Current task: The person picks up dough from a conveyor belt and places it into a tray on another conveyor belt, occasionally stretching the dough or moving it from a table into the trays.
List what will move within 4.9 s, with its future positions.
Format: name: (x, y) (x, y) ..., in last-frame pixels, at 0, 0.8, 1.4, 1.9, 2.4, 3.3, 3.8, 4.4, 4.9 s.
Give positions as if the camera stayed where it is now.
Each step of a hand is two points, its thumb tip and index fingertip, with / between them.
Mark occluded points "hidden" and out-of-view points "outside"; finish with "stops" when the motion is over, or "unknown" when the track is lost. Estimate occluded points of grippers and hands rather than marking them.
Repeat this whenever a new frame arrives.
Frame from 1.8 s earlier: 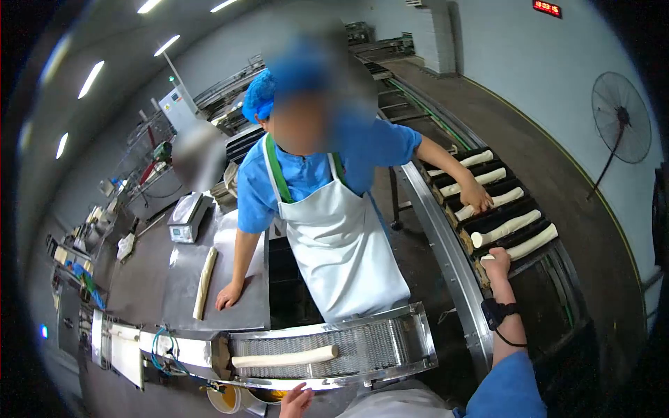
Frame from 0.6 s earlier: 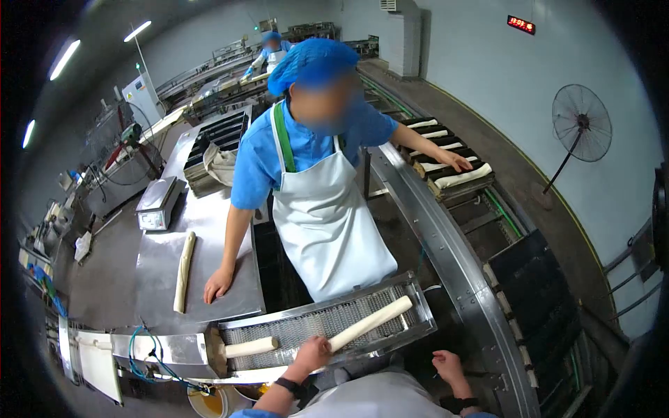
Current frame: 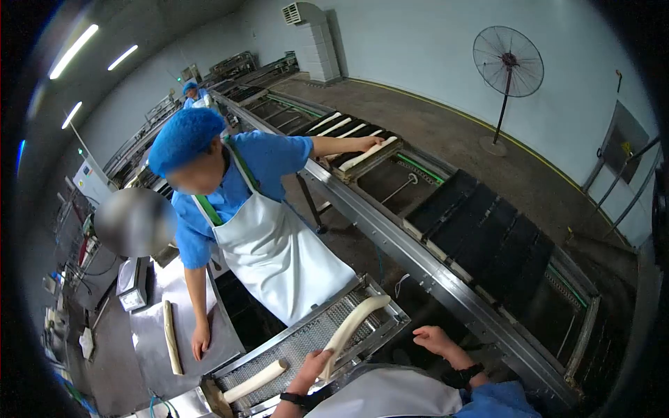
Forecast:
long white dough log: (348, 327) (452, 325) (584, 287) (546, 279) (532, 265) (432, 183) stops
long white dough log: (254, 381) (254, 381) (254, 381) (254, 381) (346, 327) (425, 328) (493, 227) (456, 197) (456, 197)
long white dough log: hidden hidden hidden (239, 393) (239, 393) (239, 393) (239, 393) (328, 340) (381, 347)
left hand: (331, 353)/(330, 355) (373, 358)/(378, 346) (352, 354)/(355, 346) (332, 367)/(331, 359) (320, 366)/(310, 348) (405, 359)/(412, 344) (326, 366)/(322, 354) (309, 367)/(298, 359) (381, 357)/(382, 345)
right hand: (412, 340)/(412, 333) (429, 318)/(418, 317) (565, 311)/(570, 304) (539, 296)/(536, 296) (512, 279)/(512, 274) (431, 305)/(418, 305) (485, 230)/(495, 221) (416, 269)/(415, 252) (388, 321)/(378, 328)

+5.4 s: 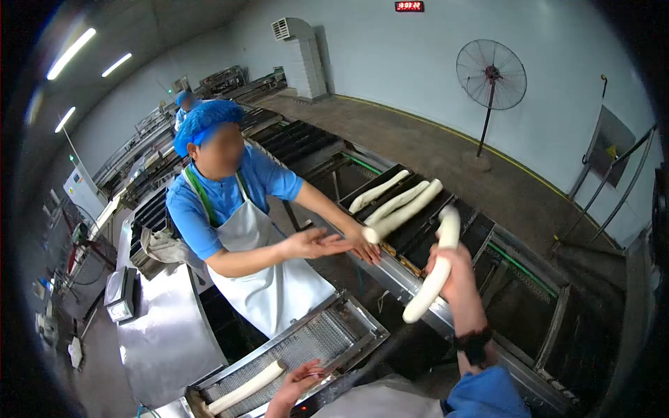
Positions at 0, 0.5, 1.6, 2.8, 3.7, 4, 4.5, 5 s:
long white dough log: (439, 266) (447, 227) (340, 176) (340, 176) (340, 176) hidden hidden hidden
long white dough log: hidden (206, 399) (206, 399) (229, 391) (323, 365) (394, 389) hidden hidden
left hand: (318, 377)/(319, 362) (290, 397)/(287, 387) (293, 384)/(294, 380) (285, 375)/(278, 367) (304, 378)/(301, 371) (349, 372)/(352, 362) outside outside
right hand: (439, 249)/(438, 242) (426, 238)/(431, 236) (410, 340)/(410, 333) (394, 341)/(395, 336) (455, 416)/(460, 412) outside unknown

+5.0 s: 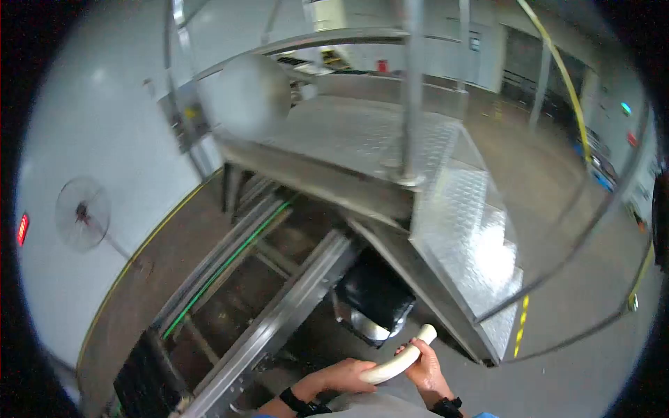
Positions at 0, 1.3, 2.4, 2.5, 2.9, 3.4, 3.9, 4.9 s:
long white dough log: (398, 362) outside outside outside outside outside outside hidden
left hand: (375, 390)/(379, 375) outside outside outside outside outside outside unknown
right hand: (416, 340)/(411, 340) outside outside outside outside outside outside outside

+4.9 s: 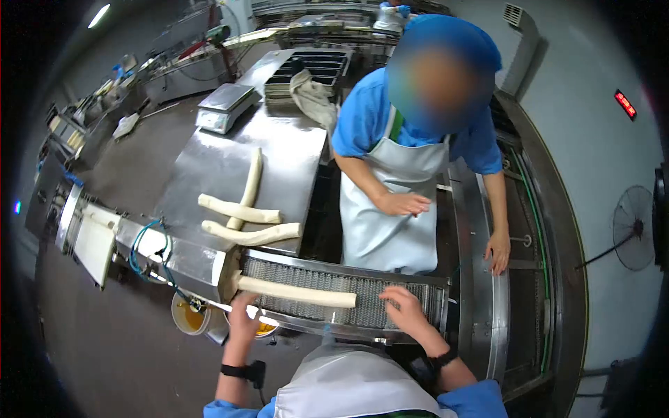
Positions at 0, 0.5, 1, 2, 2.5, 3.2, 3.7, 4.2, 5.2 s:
long white dough log: (298, 294) (354, 305) (383, 338) (435, 349) (571, 366) (545, 354) (547, 360) stops
long white dough log: hidden (269, 293) (269, 293) (269, 293) (269, 293) (362, 311) (397, 313) (519, 368) (563, 330)
left hand: (259, 312)/(256, 298) (336, 312)/(342, 294) (354, 331)/(354, 319) (366, 336)/(369, 317) (374, 313)/(379, 306) (327, 313)/(329, 297) (337, 312)/(332, 300) (444, 354)/(440, 346) (363, 330)/(360, 320)
right hand: (390, 305)/(383, 296) (456, 360)/(457, 353) (425, 331)/(426, 321) (420, 350)/(418, 343) (566, 371)/(570, 358) (521, 356)/(524, 360) (483, 356)/(493, 346) (463, 324)/(453, 323) (519, 332)/(523, 332)

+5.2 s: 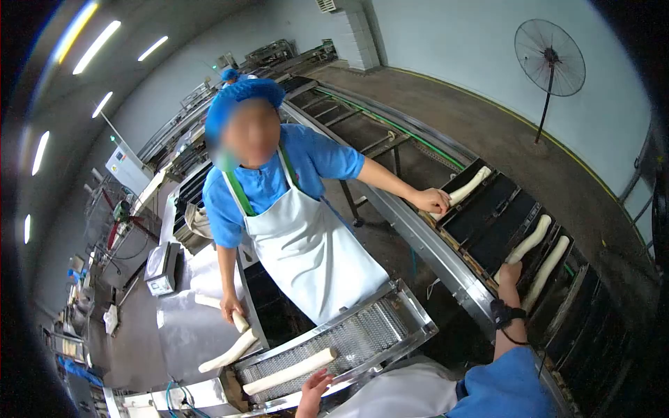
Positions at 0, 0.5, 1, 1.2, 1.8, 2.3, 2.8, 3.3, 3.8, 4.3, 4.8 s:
long white dough log: (528, 242) (371, 125) stops
long white dough log: (290, 372) (310, 366) (334, 355) (344, 352) (381, 365) (452, 215) (426, 194) stops
long white dough log: hidden (240, 393) (240, 393) (240, 393) (240, 393) (240, 393) (240, 393) (325, 369) (343, 381) (357, 377) (355, 371)
left hand: (328, 379)/(326, 371) (307, 382)/(295, 369) (304, 386)/(294, 377) (314, 383)/(304, 376) (371, 379)/(374, 367) (324, 389)/(323, 385) (322, 381)/(315, 373) (321, 377)/(309, 367) (338, 385)/(332, 376) (329, 393)/(322, 384) (335, 391)/(324, 381)
right hand: (506, 263)/(512, 259) (455, 317)/(452, 305) (443, 329)/(439, 321) (434, 332)/(430, 324) (392, 324)/(390, 328) (453, 191)/(456, 190) (446, 310)/(445, 303) (462, 338)/(462, 333) (397, 355)/(388, 339) (418, 352)/(415, 343) (412, 351)/(412, 341)

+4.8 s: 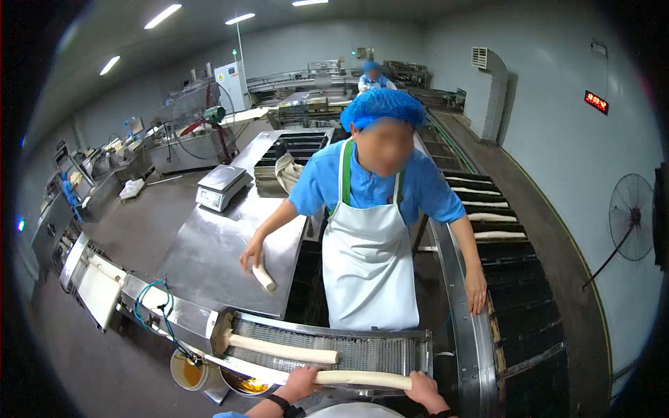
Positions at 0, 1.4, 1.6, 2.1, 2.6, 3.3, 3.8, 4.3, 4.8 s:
long white dough log: (362, 378) (358, 376) (370, 377) (482, 370) (542, 362) (542, 362) (542, 362) hidden hidden
long white dough log: (283, 351) (376, 364) (389, 366) (531, 364) (550, 350) (527, 332) stops
left hand: (321, 386)/(318, 372) (316, 384)/(314, 369) (323, 386)/(322, 372) (490, 340)/(495, 331) (405, 359)/(407, 349) (314, 368)/(315, 363) (314, 372)/(316, 365) unknown
right hand: (407, 389)/(411, 381) (397, 384)/(397, 374) (395, 399)/(396, 392) (497, 402)/(490, 392) (521, 359)/(521, 357) (506, 361)/(515, 357) (507, 353)/(515, 348) unknown

